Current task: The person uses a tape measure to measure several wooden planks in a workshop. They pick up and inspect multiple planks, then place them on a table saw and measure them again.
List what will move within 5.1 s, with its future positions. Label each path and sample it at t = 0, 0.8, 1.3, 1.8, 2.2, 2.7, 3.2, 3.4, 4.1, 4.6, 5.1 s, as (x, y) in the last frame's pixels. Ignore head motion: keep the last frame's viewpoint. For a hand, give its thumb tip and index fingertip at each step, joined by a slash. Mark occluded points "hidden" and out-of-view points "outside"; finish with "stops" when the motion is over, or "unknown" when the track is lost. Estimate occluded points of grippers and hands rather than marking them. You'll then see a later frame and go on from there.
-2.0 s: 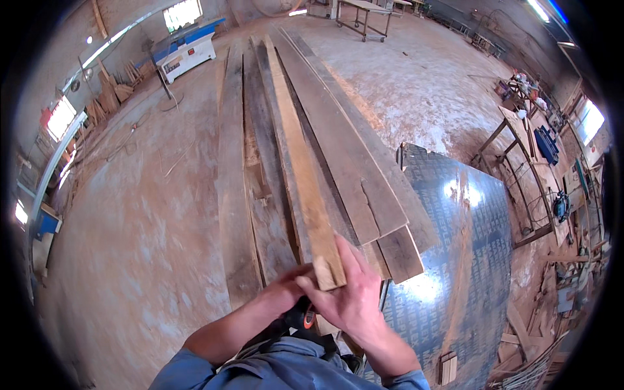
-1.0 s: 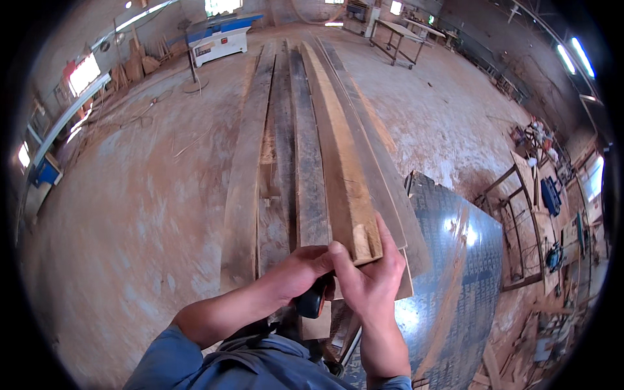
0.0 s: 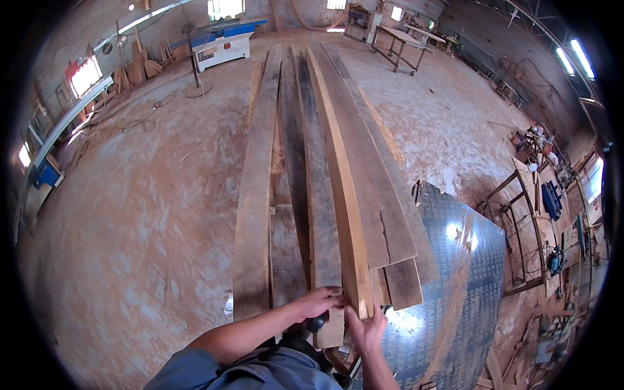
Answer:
light brown wooden plank: (343, 180) (343, 224) (338, 250) (328, 307) (322, 252) (325, 241) (309, 270) (298, 261) (302, 231) (293, 238) (289, 215)
black and orange tape measure: (315, 323) (314, 256) (316, 329) (297, 324) (293, 237) (294, 285) (282, 327) (271, 308) (285, 265) (276, 282) (275, 281)
left hand: (342, 293)/(346, 290) (339, 232)/(335, 243) (339, 308)/(336, 313) (322, 300)/(319, 307) (318, 213)/(310, 224) (320, 267)/(318, 274) (304, 304)/(308, 312) (291, 285)/(297, 295) (295, 229)/(321, 242) (292, 250)/(308, 256) (293, 254)/(299, 266)
right hand: (348, 311)/(363, 295) outside outside outside outside outside outside outside outside outside outside

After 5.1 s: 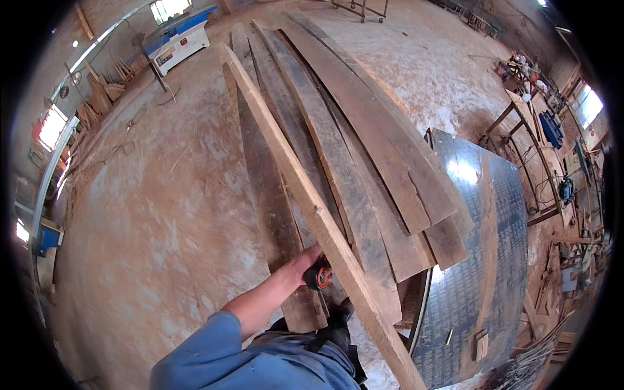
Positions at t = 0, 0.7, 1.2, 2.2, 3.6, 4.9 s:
light brown wooden plank: (310, 200) (327, 237) (325, 257) (242, 313) (170, 225) (91, 272)
black and orange tape measure: (319, 277) (312, 313) (330, 378) outside outside (82, 353)
left hand: (329, 243)/(339, 253) (330, 287)/(330, 290) (360, 361)/(358, 361) outside (171, 386)/(174, 382) (79, 342)/(79, 343)
right hand: (448, 385)/(437, 386) (449, 383)/(433, 381) (424, 358)/(407, 364) outside (188, 211)/(204, 215) (122, 220)/(130, 214)

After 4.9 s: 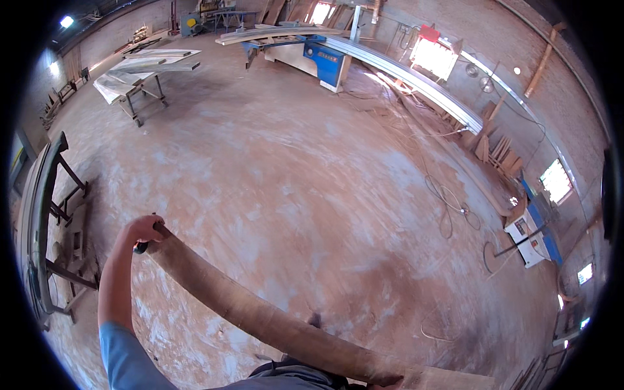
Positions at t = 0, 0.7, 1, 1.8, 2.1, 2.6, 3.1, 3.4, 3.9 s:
light brown wooden plank: (327, 351) (305, 184) (288, 124) (294, 67) (285, 56) (283, 49) (281, 42) stops
black and orange tape measure: (140, 247) (136, 152) (145, 140) hidden hidden hidden hidden hidden (222, 53)
left hand: (161, 242)/(163, 225) (151, 147)/(150, 140) (153, 135)/(150, 135) (171, 121)/(171, 125) (190, 96)/(190, 99) (217, 67)/(217, 69) (222, 61)/(221, 63) (224, 58)/(223, 60) (222, 53)/(220, 56)
right hand: (396, 373)/(400, 371) (371, 215)/(358, 215) (348, 140)/(341, 146) (302, 64)/(297, 68) (289, 52)/(285, 57) (285, 45)/(281, 49) (287, 37)/(284, 40) (291, 38)/(288, 40) (296, 39)/(294, 43)

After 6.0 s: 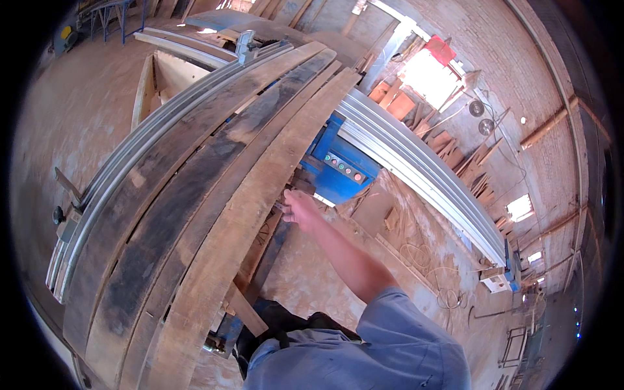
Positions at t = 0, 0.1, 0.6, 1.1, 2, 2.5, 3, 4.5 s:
light brown wooden plank: (249, 210) (246, 207) (219, 177) (208, 213) stops
black and orange tape measure: hidden hidden (267, 319) (332, 278) (328, 288) (337, 243) (293, 201) (352, 80)
left hand: outside outside (241, 299)/(227, 290) (308, 259)/(298, 253) (302, 318)/(296, 319) outside outside (263, 251)/(254, 258)
right hand: (286, 192)/(284, 196) (287, 202)/(286, 206) (286, 329)/(257, 309) (340, 283)/(315, 270) (337, 292)/(312, 288) (322, 224)/(328, 223) (280, 216)/(286, 211) (348, 80)/(351, 82)

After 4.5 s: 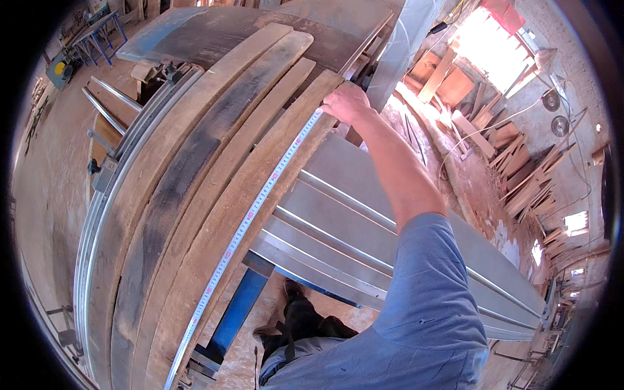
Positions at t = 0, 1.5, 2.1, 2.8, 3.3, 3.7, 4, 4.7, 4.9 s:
black and orange tape measure: (333, 105) (269, 191) (258, 368) outside outside (399, 272) (440, 276) (442, 294) (442, 294)
saw's aluminium sliding table with fence: (356, 229) (356, 229) (356, 229) (356, 229) (356, 229) (356, 229) (356, 229) (375, 252) (368, 251)
left hand: outside outside outside outside/(223, 388) outside/(245, 382) (220, 365)/(206, 354) (233, 354)/(218, 341) (235, 336)/(209, 319) (235, 336)/(210, 321)
right hand: (323, 110)/(335, 109) (261, 200)/(270, 191) (251, 361)/(255, 354) outside/(211, 382) outside/(238, 380) (389, 268)/(400, 251) (432, 271)/(441, 261) (288, 312)/(291, 295) (284, 297)/(287, 277)

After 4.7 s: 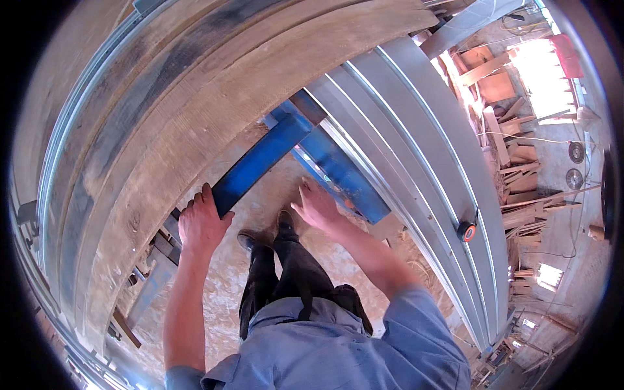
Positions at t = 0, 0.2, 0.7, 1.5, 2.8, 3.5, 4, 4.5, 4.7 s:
light brown wooden plank: (166, 161) (166, 161) (166, 161) (166, 161) (212, 161) (211, 157) stops
saw's aluminium sliding table with fence: (419, 156) (412, 151) (419, 146) (407, 147) (416, 112) (415, 113) stops
left hand: (228, 215)/(203, 185) (228, 216)/(203, 188) (233, 219)/(207, 195) (235, 223)/(216, 193) (100, 85)/(86, 89) stops
right hand: (295, 205)/(304, 187) (291, 191)/(301, 169) (294, 193)/(307, 172) (259, 154)/(261, 130) (188, 134)/(196, 113) stops

